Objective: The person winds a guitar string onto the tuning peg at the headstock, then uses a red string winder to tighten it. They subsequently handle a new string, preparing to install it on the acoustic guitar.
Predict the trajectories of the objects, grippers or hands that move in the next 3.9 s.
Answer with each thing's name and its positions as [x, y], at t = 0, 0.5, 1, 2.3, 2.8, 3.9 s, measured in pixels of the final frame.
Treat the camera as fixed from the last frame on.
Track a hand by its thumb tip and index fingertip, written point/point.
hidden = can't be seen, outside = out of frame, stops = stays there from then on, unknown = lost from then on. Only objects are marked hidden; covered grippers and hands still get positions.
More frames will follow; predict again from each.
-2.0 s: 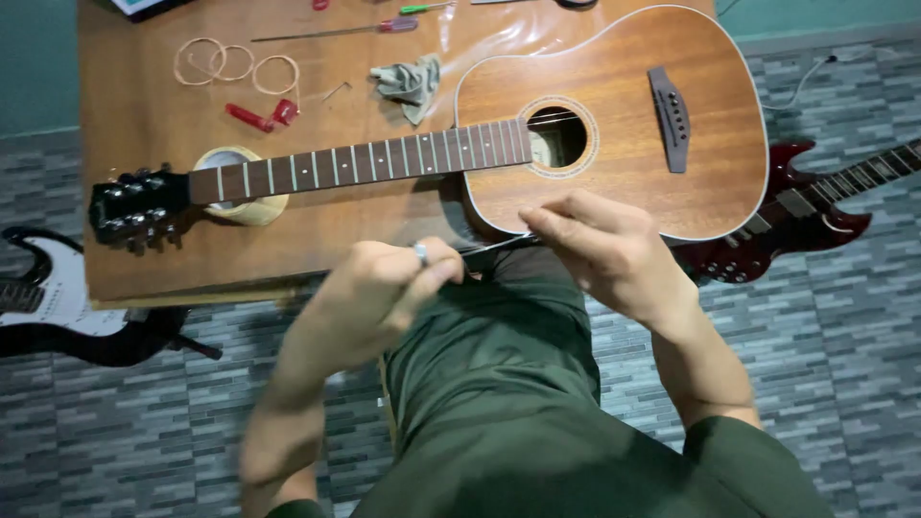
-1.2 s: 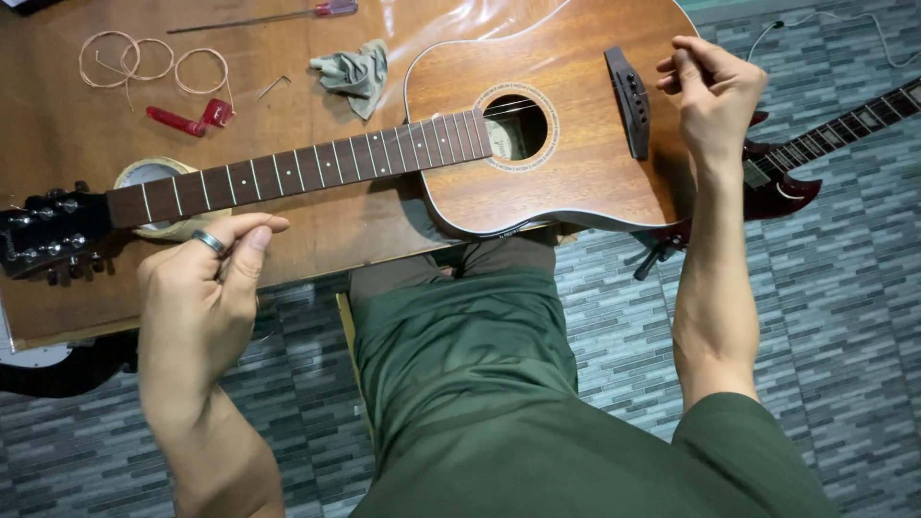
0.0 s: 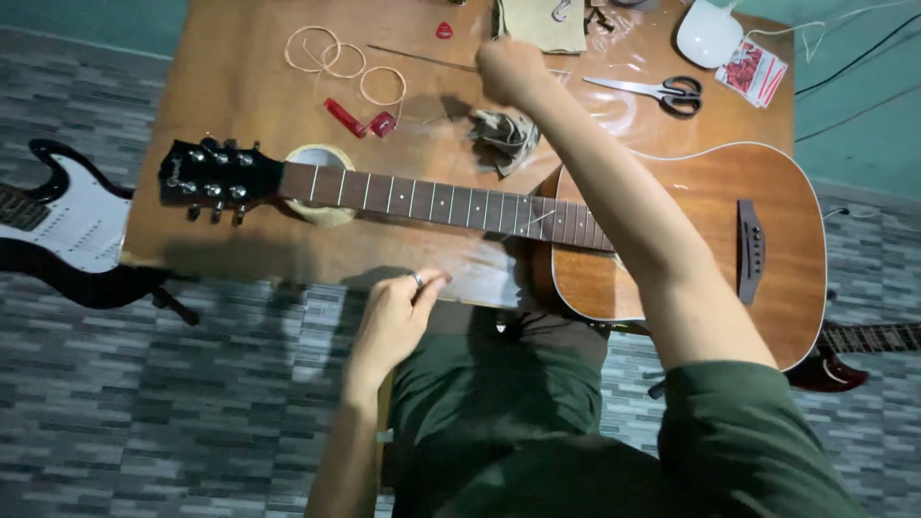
thin steel guitar string: [538, 220] [505, 243] hidden [551, 230] [482, 212] [462, 231]
left hand: [440, 281]/[450, 277] [446, 287]/[456, 283] [442, 263]/[452, 258] [346, 225]/[360, 220] [213, 180]/[219, 181] [186, 177]/[189, 183]
right hand: [504, 77]/[505, 78] [620, 24]/[619, 28] unknown

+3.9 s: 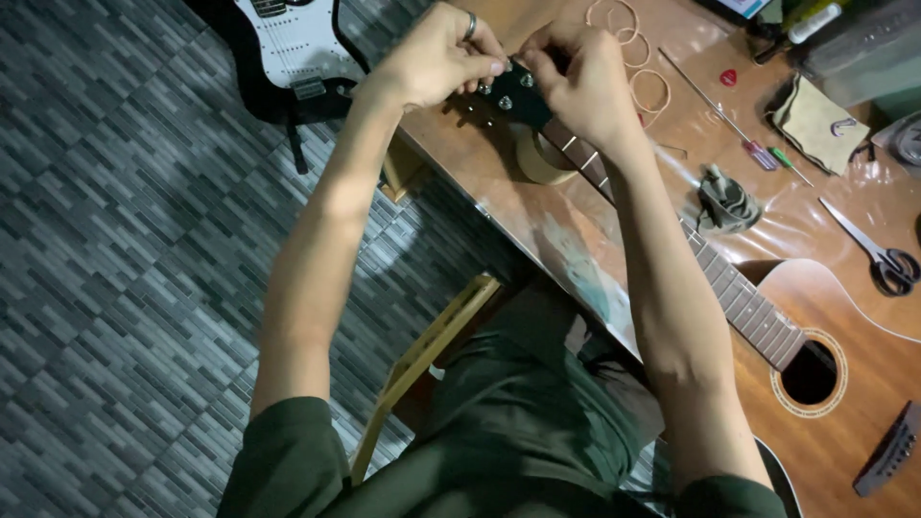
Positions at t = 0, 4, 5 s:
left hand: [506, 65]/[504, 70] [492, 59]/[472, 43] [495, 53]/[467, 49]
right hand: [530, 54]/[526, 64] [490, 56]/[486, 55] [494, 55]/[492, 57]

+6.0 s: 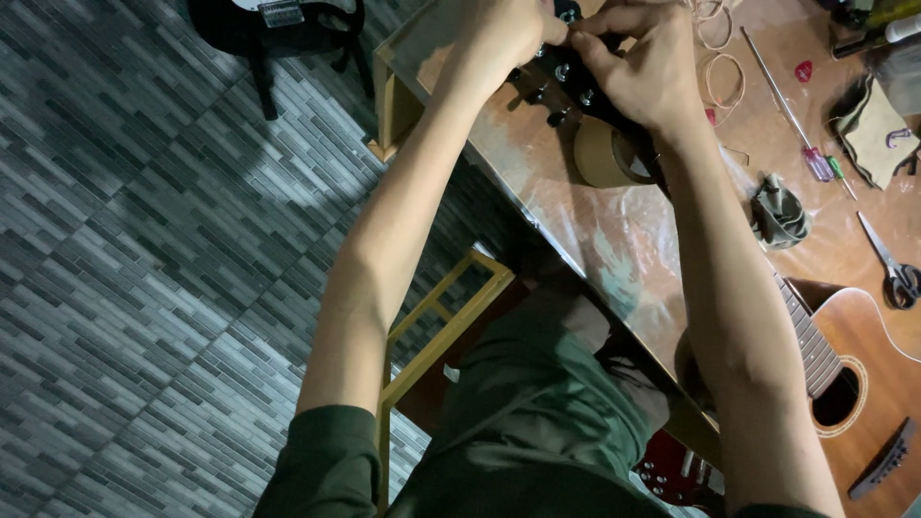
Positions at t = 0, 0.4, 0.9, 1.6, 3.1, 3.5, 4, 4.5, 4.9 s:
left hand: [568, 33]/[539, 26] [557, 14]/[536, 22] [557, 13]/[533, 20] [561, 17]/[544, 15] outside/[571, 8] [553, 15]/[574, 6] [552, 9]/[567, 7] [570, 13]/[562, 17] [569, 14]/[552, 13]
right hand: [579, 35]/[572, 39] [584, 38]/[571, 35] [583, 39]/[569, 45] [579, 33]/[569, 31] [573, 29]/[581, 20] [577, 34]/[590, 12] [581, 44]/[575, 36] [578, 38]/outside [571, 32]/[566, 24]

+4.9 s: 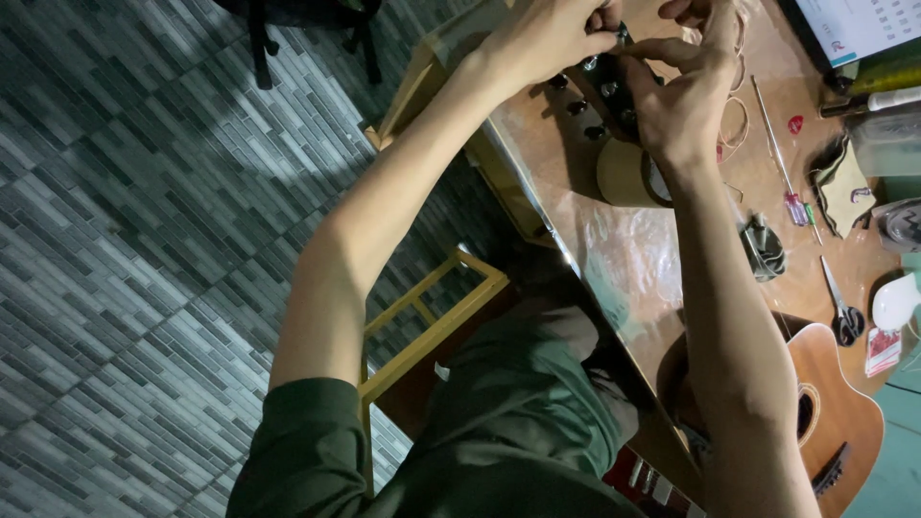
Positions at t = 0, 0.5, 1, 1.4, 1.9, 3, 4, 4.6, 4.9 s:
thin steel guitar string: hidden hidden hidden hidden hidden hidden [762, 291] [758, 281] [745, 275]
left hand: [616, 33]/[602, 30] [619, 32]/[607, 27] [621, 35]/[620, 31] [617, 42]/[612, 31] [621, 30]/[614, 28] [618, 30]/[607, 41] [614, 31]/[599, 37] [618, 21]/[615, 25] [617, 9]/[620, 21]

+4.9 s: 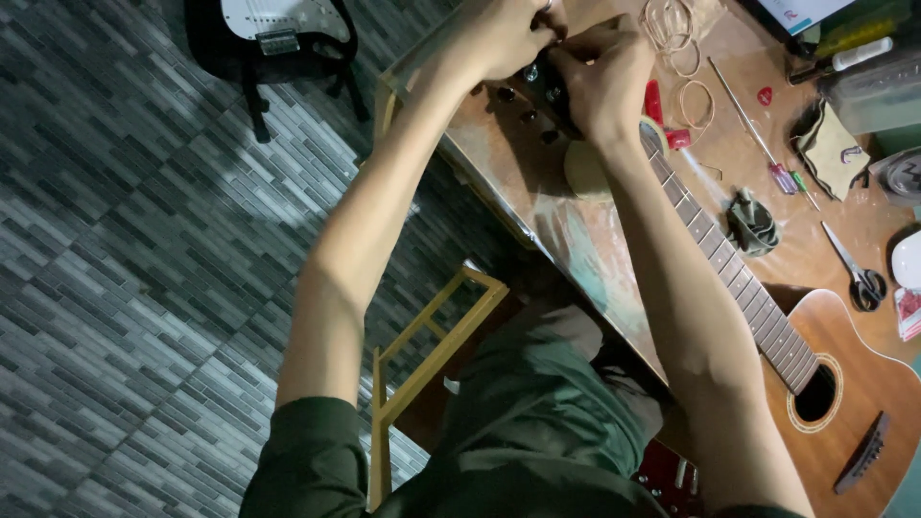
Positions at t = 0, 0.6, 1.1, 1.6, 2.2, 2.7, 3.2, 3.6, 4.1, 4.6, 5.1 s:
thin steel guitar string: [719, 252] [732, 261] [744, 274] [699, 257] [681, 255] [692, 258] [714, 270] [723, 280] [734, 260] [740, 264] [751, 274]
left hand: [550, 24]/[556, 34] [549, 17]/[550, 24] [541, 11]/[542, 18] [536, 32]/[545, 43] [526, 24]/[522, 28] [486, 6]/[486, 3] [527, 22]/[513, 31] [549, 30]/[542, 37] [550, 27]/[540, 40] [549, 28]/[549, 32] [555, 23]/[558, 18]
right hand: [556, 53]/[560, 48] [580, 60]/[562, 61] [566, 72]/[562, 64] [576, 65]/[576, 60] [577, 92]/[578, 63] [869, 446]/[882, 424] [829, 407]/[836, 410] [700, 189]/[692, 185] [619, 117]/[611, 108] [658, 160]/[648, 142] [669, 167]/[663, 143]

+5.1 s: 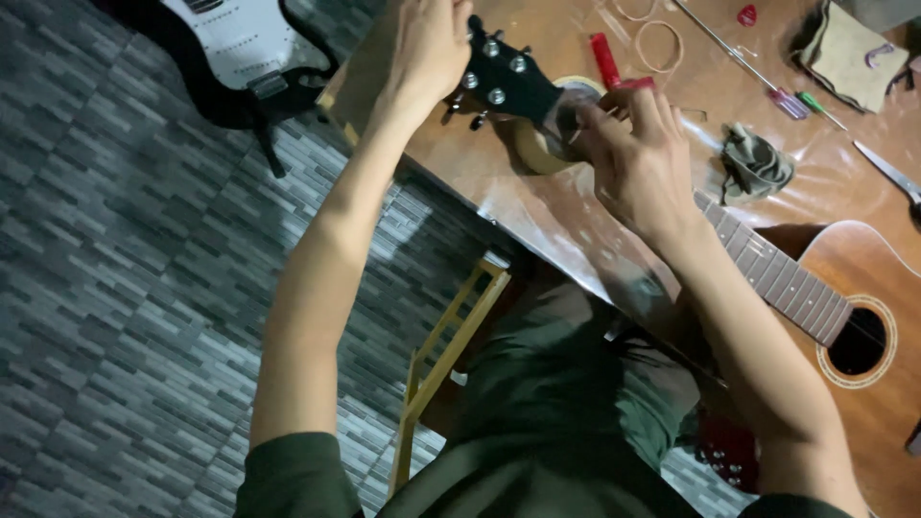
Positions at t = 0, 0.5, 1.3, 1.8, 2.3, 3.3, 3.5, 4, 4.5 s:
red string winder: [609, 69] [609, 69] outside [487, 7] [490, 7] outside outside [487, 17] outside
thin steel guitar string: [724, 224] [709, 214] [697, 212] [695, 210] [699, 204] stops
left hand: [466, 6]/[467, 0] outside/[459, 3] [464, 5]/[454, 20] [463, 7]/[453, 22] [465, 4]/[457, 19] [465, 3]/[456, 19] [465, 3]/[456, 21] [468, 4]/[461, 17] [467, 0]/[462, 15]
right hand: [604, 127]/[591, 103] [644, 97]/[644, 65] outside outside [496, 4]/[491, 8] outside outside [494, 20]/[475, 24] outside

